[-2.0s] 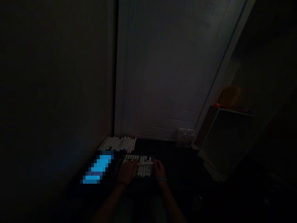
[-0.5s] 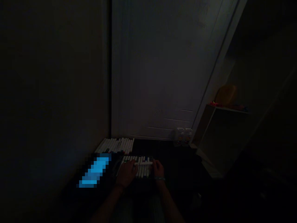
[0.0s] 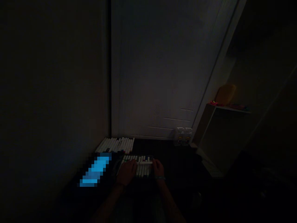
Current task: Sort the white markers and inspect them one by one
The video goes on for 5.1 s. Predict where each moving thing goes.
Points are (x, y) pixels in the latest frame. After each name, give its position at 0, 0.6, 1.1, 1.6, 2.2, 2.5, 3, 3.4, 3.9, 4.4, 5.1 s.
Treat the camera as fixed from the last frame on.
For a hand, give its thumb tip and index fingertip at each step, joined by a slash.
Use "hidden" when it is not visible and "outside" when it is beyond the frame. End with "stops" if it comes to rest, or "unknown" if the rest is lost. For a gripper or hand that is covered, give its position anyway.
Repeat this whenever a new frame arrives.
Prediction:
white marker: (144, 163) (144, 163) (144, 163) (143, 164) (143, 162) (144, 163) (145, 163) (153, 159) (155, 159) (153, 161) (150, 165)
left hand: (136, 163)/(136, 164) (134, 164)/(136, 163) (134, 165)/(135, 164) (131, 167)/(134, 162) (136, 163)/(136, 165) stops
right hand: (154, 161)/(152, 163) (154, 161)/(152, 162) (154, 162)/(152, 161) (153, 162)/(151, 161) (153, 161)/(151, 161) (153, 162)/(151, 161) (152, 162)/(151, 161) (158, 160)/(157, 160) (161, 160)/(160, 160) (154, 162)/(154, 163) (154, 163)/(154, 163)

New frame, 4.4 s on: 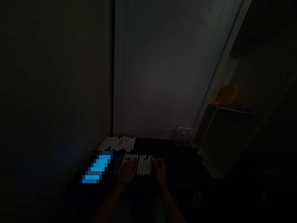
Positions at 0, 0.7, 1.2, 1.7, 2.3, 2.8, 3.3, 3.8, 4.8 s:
right hand: (155, 161)/(155, 162) (155, 162)/(154, 163) (153, 162)/(151, 161) (154, 162)/(152, 160) (154, 162)/(152, 163) (153, 162)/(152, 155) (154, 163)/(152, 156) (153, 166)/(153, 156) (151, 168)/(153, 157)

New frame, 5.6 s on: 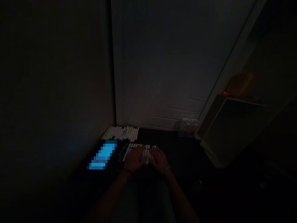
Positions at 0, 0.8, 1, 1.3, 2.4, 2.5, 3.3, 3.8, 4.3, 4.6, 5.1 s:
left hand: (146, 156)/(146, 148) (146, 155)/(147, 152) (146, 155)/(147, 151) (145, 154)/(146, 151) (144, 153)/(145, 151) (144, 153)/(144, 149) (144, 154)/(144, 149) (143, 153)/(143, 149) (142, 153)/(140, 146) (142, 153)/(140, 147) (141, 154)/(142, 150)
right hand: (151, 160)/(151, 150) (147, 167)/(146, 157) (147, 167)/(148, 153) (147, 167)/(147, 154) (148, 166)/(146, 157) (148, 165)/(148, 155) (149, 164)/(150, 152) (151, 160)/(151, 153) (158, 154)/(159, 149) stops

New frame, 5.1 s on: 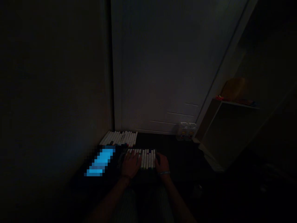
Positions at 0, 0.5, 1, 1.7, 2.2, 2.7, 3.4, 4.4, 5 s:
clear plastic marker case with handle: (141, 159) (141, 159) (143, 161) (143, 160) (144, 160) (143, 159) (146, 153) (144, 153) (144, 157)
left hand: (140, 159)/(140, 155) (141, 158)/(141, 153) (129, 164)/(126, 158) unknown
right hand: (157, 159)/(158, 153) (162, 157)/(162, 153) (163, 157)/(162, 153) (164, 156)/(164, 151) (161, 158)/(159, 154) (157, 161)/(161, 155) (147, 160)/(152, 151) (143, 171)/(145, 159) (150, 158)/(156, 150)

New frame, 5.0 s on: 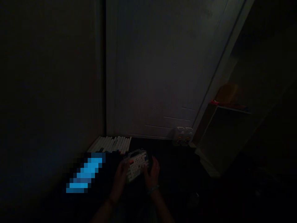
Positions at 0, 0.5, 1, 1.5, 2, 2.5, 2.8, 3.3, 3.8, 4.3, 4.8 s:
clear plastic marker case with handle: (137, 165) (144, 157) (141, 154) stops
left hand: (130, 163)/(131, 158) (133, 163)/(141, 156) (135, 152)/(132, 144) (135, 153)/(133, 145) (134, 153)/(133, 145) (135, 154)/(133, 146) stops
right hand: (145, 166)/(151, 157) (148, 161)/(151, 153) (147, 153)/(150, 146) stops

